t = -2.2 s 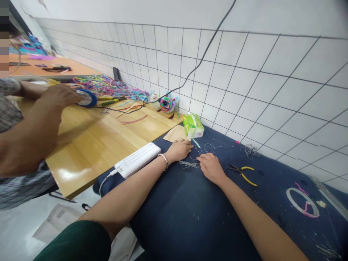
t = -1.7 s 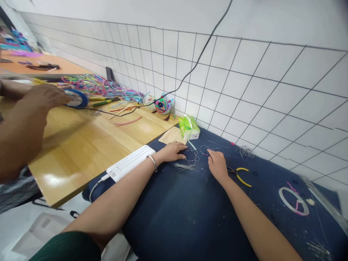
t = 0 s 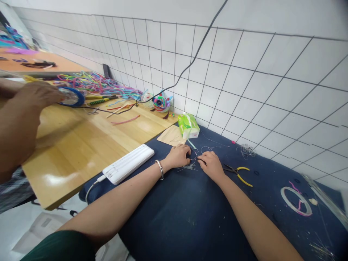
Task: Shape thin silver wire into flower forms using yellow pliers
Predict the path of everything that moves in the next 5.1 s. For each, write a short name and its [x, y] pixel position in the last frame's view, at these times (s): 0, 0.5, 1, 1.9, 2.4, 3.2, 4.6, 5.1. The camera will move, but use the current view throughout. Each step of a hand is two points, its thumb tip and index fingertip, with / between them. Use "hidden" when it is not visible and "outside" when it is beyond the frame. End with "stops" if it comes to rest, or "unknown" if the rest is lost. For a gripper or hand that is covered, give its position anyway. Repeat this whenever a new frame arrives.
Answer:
silver wire ring with pink binding: [206, 152] [206, 152] [206, 152] [206, 152] [206, 152] [205, 150] [229, 225] [229, 218]
bundle of short silver wires: [186, 168] [186, 168] [186, 168] [186, 168] [186, 168] [186, 168] [194, 173] [195, 171]
left hand: [190, 160]/[191, 155] [185, 158]/[191, 154] [186, 160]/[191, 163] [184, 157]/[189, 158] [191, 160]/[197, 153] [190, 151]/[193, 146] [188, 171]/[188, 172] [189, 171]/[187, 170]
right hand: [200, 160]/[198, 158] [200, 161]/[198, 158] [201, 163]/[194, 161] [202, 162]/[195, 158] [202, 163]/[196, 159] [210, 158]/[210, 161] [229, 232]/[225, 236] [228, 228]/[225, 232]

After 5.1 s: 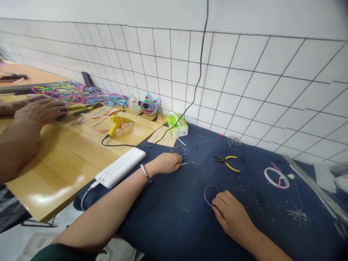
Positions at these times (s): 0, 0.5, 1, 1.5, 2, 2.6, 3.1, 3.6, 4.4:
bundle of short silver wires: [185, 164] [186, 152] [189, 163] [190, 163] [193, 175] [193, 175] [194, 174] [191, 167] [190, 177]
left hand: [180, 165]/[178, 165] [187, 154]/[190, 154] [188, 167]/[187, 167] [186, 167]/[188, 168] [189, 173]/[189, 175] [190, 173]/[190, 174] [191, 175]/[189, 173] [186, 170]/[187, 170] [187, 180]/[186, 177]

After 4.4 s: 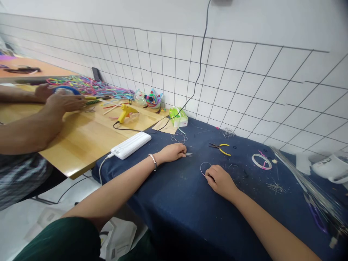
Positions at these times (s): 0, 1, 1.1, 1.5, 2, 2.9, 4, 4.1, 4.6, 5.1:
left hand: [186, 155]/[185, 154] [187, 154]/[186, 155] [187, 154]/[186, 155] [173, 136]/[173, 139] [172, 140]/[171, 141] unknown
right hand: [208, 175]/[207, 177] [209, 177]/[208, 178] [209, 177]/[208, 178] [209, 177]/[208, 179] [209, 178]/[208, 179] [211, 184]/[208, 180] [211, 183]/[208, 180] [211, 183]/[209, 180] [211, 182]/[208, 179] [216, 173]/[213, 170]

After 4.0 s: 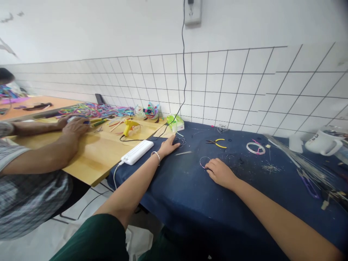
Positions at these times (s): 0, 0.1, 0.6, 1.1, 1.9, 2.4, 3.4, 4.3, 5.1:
yellow-handled pliers: [216, 143] [216, 143] [216, 143] [216, 143] [216, 143] [216, 143] [216, 143] [207, 138] [205, 140]
bundle of short silver wires: [184, 153] [184, 153] [184, 153] [184, 147] [180, 143] [180, 143] [180, 143] hidden hidden
single short silver wire: hidden hidden hidden hidden hidden [187, 146] [204, 146] [197, 135] [198, 136]
left hand: [178, 144]/[176, 136] [173, 140]/[172, 134] [173, 146]/[176, 145] [181, 149]/[181, 150] [179, 148]/[179, 149] [183, 148]/[185, 149] [201, 152]/[203, 153] [198, 137]/[199, 136] [198, 139]/[200, 136]
right hand: [209, 171]/[206, 170] [209, 171]/[206, 169] [209, 170]/[206, 169] [212, 162]/[209, 160] [212, 165]/[208, 162] [208, 168]/[204, 167] [217, 149]/[215, 143] [208, 135]/[206, 139] [206, 138]/[205, 142]

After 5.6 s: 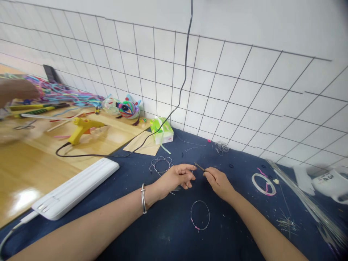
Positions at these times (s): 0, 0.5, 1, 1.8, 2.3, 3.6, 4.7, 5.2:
yellow-handled pliers: [204, 170] [202, 171] [200, 172] [200, 172] [199, 174] [206, 171] [202, 180] [205, 177]
silver wire ring with pink binding: [200, 215] [200, 215] [200, 215] [200, 215] [200, 215] [200, 215] [191, 193] [196, 196]
single short silver wire: [193, 170] [192, 170] [189, 172] [188, 170] [188, 172] [191, 186] hidden [195, 186]
left hand: [193, 176]/[196, 169] [192, 173]/[192, 177] [190, 175]/[191, 175] [189, 169]/[192, 174] [189, 174]/[191, 174] [193, 209]/[190, 207] [190, 185]/[189, 186] [195, 184]/[194, 186]
right hand: [207, 173]/[204, 177] [205, 177]/[205, 176] [203, 178]/[205, 172] [203, 179]/[205, 172] [200, 180]/[203, 172] [206, 177]/[206, 172] [200, 184]/[200, 186] [200, 186]/[199, 184]

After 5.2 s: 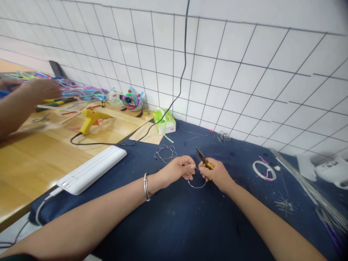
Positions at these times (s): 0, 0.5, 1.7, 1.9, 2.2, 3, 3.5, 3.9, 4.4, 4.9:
yellow-handled pliers: [206, 161] [207, 159] [216, 154] [216, 154] [217, 153] [219, 153] [220, 152] [217, 154] [215, 154] [214, 155]
single short silver wire: [196, 168] [196, 163] [199, 164] [200, 164] [200, 164] [202, 162] [203, 163] [201, 164] [198, 168] hidden
right hand: [201, 169]/[200, 167] [203, 166]/[200, 163] [210, 158]/[208, 157] [210, 159]/[208, 157] [210, 159]/[208, 157] [212, 157]/[210, 155] [214, 156]/[212, 154] [212, 158]/[209, 156] [211, 158]/[208, 156] [210, 160]/[207, 158]

